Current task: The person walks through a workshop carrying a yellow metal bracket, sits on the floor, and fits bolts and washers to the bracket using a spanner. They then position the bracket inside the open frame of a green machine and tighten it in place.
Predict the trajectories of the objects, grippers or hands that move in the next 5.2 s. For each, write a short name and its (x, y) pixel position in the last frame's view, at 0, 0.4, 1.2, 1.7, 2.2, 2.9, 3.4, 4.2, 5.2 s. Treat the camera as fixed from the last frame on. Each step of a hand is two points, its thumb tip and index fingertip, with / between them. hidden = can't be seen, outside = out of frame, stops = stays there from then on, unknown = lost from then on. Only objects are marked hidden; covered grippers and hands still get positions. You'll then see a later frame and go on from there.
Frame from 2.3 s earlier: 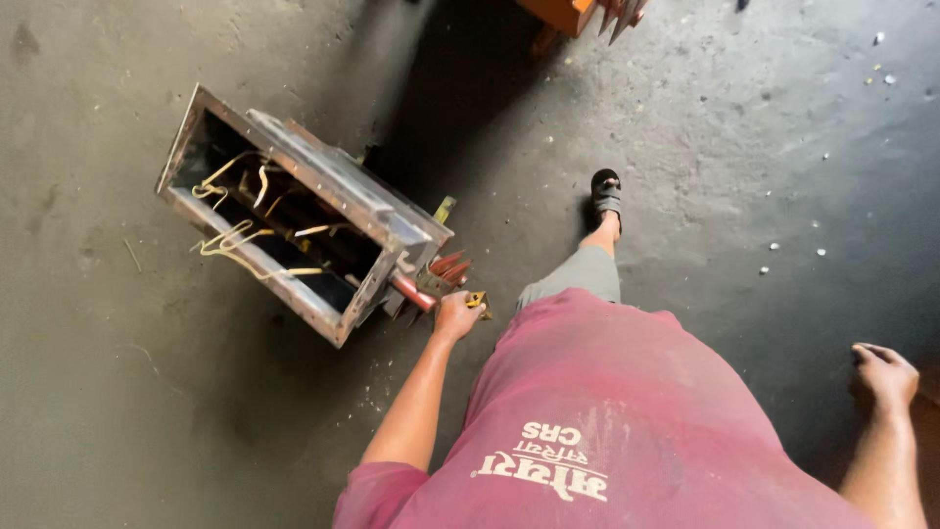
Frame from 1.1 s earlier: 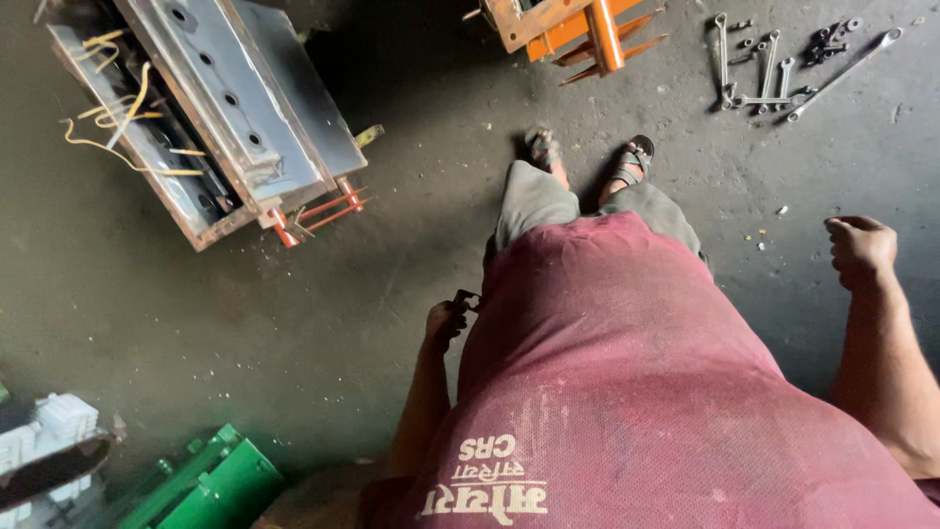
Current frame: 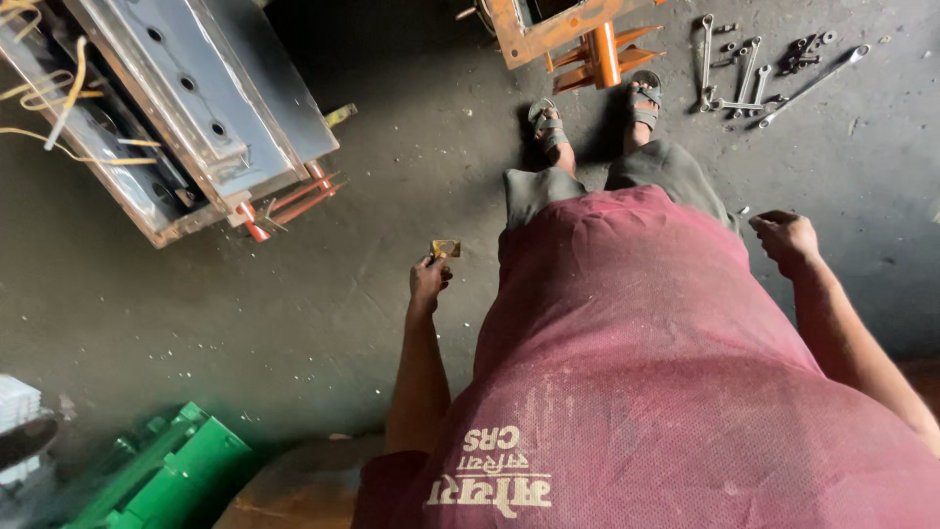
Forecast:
yellow L-shaped metal bracket: (444, 250) (498, 290) (481, 190) (434, 203) (391, 258) (286, 297) (220, 250) (200, 212) (208, 196)
left hand: (451, 242)/(452, 249) (490, 273)/(496, 283) (459, 200)/(465, 212) (431, 213)/(442, 229) (393, 283)/(411, 283) (282, 320)/(269, 311) (233, 264)/(228, 261) (206, 232)/(200, 222) (209, 217)/(207, 209)
right hand: (743, 211)/(743, 214) (807, 123)/(803, 125) (731, 104)/(741, 107) (588, 110)/(598, 104) (389, 236)/(402, 233) (289, 275)/(298, 270) (306, 218)/(316, 212) (346, 264)/(351, 266) (365, 248)/(373, 249)

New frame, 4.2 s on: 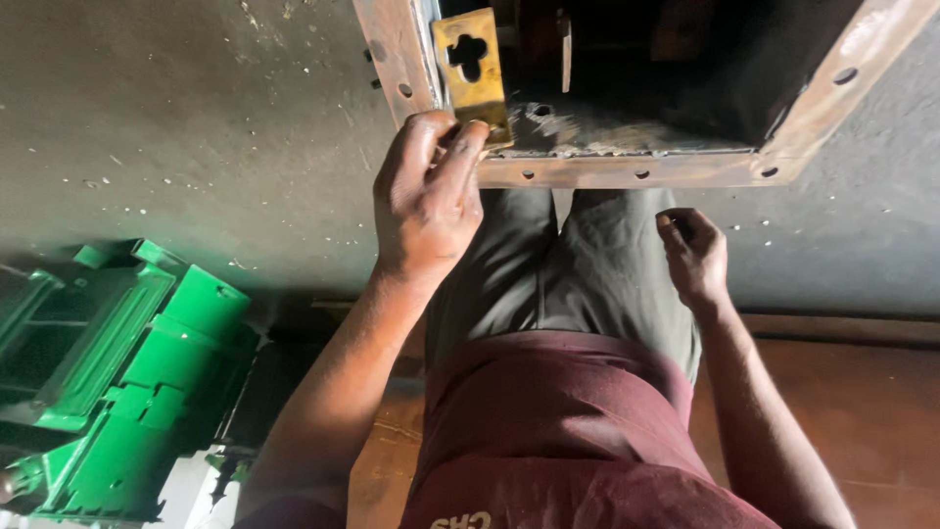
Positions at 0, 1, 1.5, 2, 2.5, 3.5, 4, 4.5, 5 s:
yellow L-shaped metal bracket: (473, 76) (516, 16) outside outside outside outside outside outside outside
left hand: (477, 151)/(484, 125) (513, 108)/(511, 75) (505, 12)/outside outside outside outside outside outside outside
right hand: (660, 218)/(659, 217) (706, 188)/(709, 187) (692, 153)/(694, 154) (707, 102)/(704, 103) (771, 83)/(765, 86) (872, 25)/outside outside outside outside

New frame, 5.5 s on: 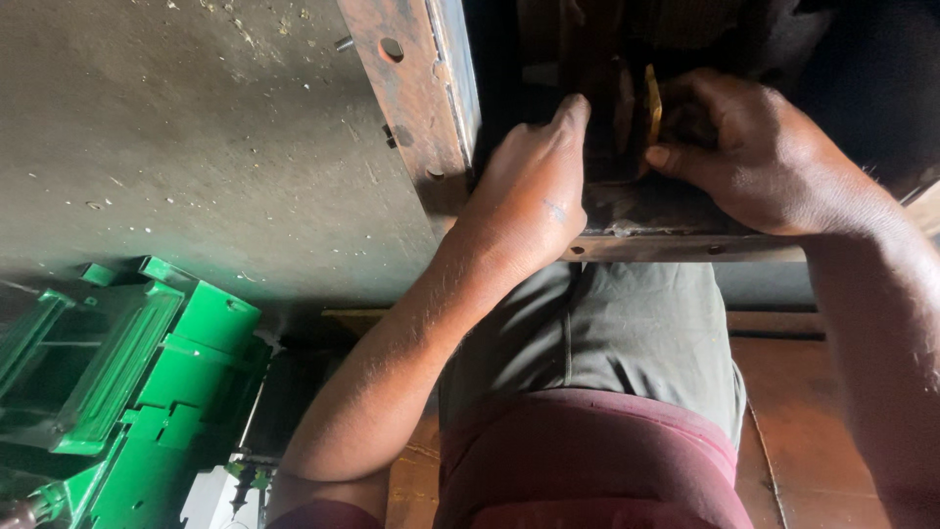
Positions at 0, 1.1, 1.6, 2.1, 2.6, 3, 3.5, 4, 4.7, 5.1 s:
yellow L-shaped metal bracket: (649, 118) (604, 74) (575, 83) (576, 97) (580, 106) (583, 105) (590, 104) (581, 93) outside outside
left hand: (560, 170)/(581, 114) (520, 129)/(533, 97) (498, 142)/(512, 105) (497, 172)/(516, 105) (496, 177)/(516, 112) (501, 179)/(519, 115) (500, 180)/(520, 120) (501, 177)/(510, 143) (506, 85)/(484, 71) (530, 60)/(498, 61)
right hand: (647, 157)/(641, 111) (603, 114)/(620, 64) (573, 123)/(585, 79) (576, 140)/(585, 96) (580, 150)/(594, 109) (582, 154)/(591, 109) (589, 151)/(594, 103) (580, 137)/(586, 88) (541, 43)/(567, 21) (529, 31)/(555, 12)

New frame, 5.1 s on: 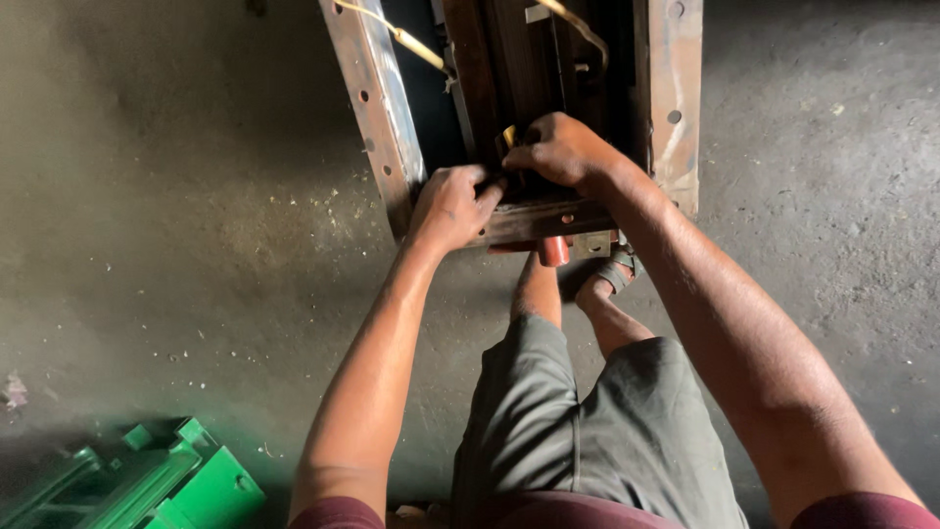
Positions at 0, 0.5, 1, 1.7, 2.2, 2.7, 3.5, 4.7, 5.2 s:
yellow L-shaped metal bracket: (510, 144) (516, 143) (560, 190) (625, 333) (745, 364) (923, 342) outside outside outside
left hand: (503, 181)/(487, 187) (509, 179)/(491, 183) (474, 166)/(473, 152) (574, 247)/(564, 224) (703, 383)/(731, 357) outside/(921, 341) outside outside outside
right hand: (497, 159)/(518, 159) (499, 161)/(512, 160) (554, 220)/(566, 176) (643, 333)/(634, 320) (784, 367)/(760, 342) outside outside unknown

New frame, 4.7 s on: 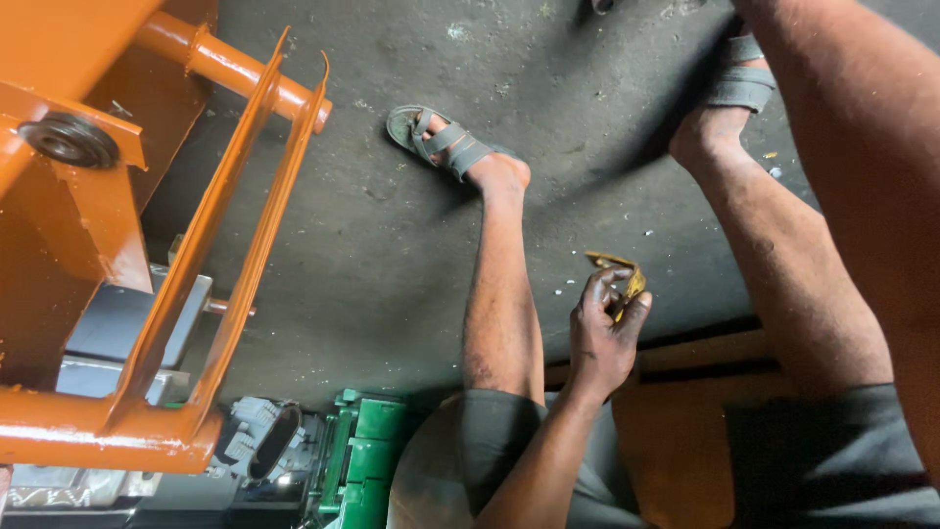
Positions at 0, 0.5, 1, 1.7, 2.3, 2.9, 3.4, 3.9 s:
yellow L-shaped metal bracket: (623, 276) (617, 272) (591, 251) (576, 235) (597, 245) (598, 223) (598, 245) (589, 256)
left hand: (649, 292)/(632, 270) (644, 295)/(626, 269) (605, 278)/(608, 263) (599, 262)/(601, 266) (618, 262)/(620, 265) (623, 241)/(625, 236) (626, 258)/(626, 265) (629, 272)/(617, 274)

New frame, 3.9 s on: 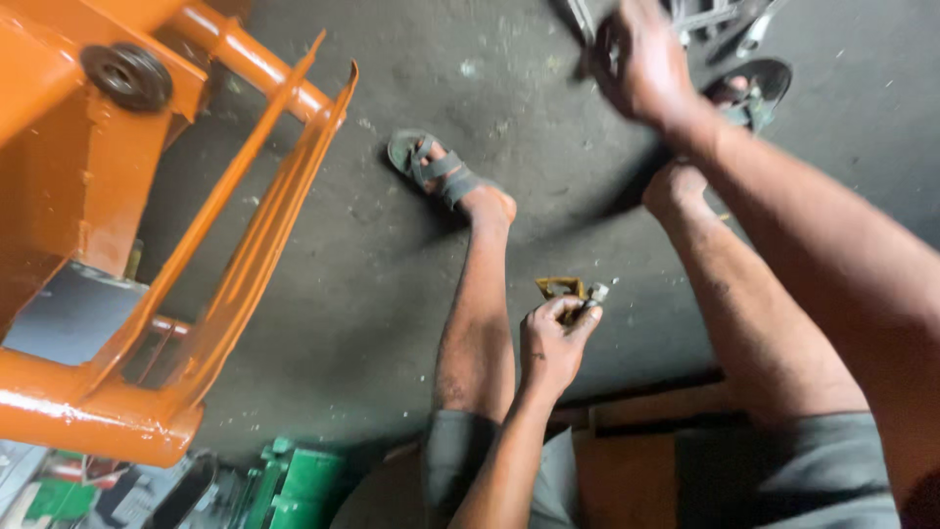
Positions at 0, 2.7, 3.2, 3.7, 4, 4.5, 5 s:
yellow L-shaped metal bracket: (562, 291) (504, 78) stops
steel bolt with nut: (596, 295) (574, 85) stops
steel bolt with nut: hidden (647, 94) (539, 106) (543, 125) (584, 143) (597, 185) (594, 191)
steel ring spanner: (580, 18) (580, 18) (588, 28) (597, 38) (653, 218) (630, 245) (648, 237)
left hand: (598, 309)/(586, 311) (609, 71)/(590, 72) (561, 77)/(563, 64) (537, 81)/(547, 63) (564, 135)/(572, 97) (575, 169)/(587, 162) (578, 179)/(595, 169)
right hand: (568, 82)/(583, 50) (608, 94)/(623, 65) unknown

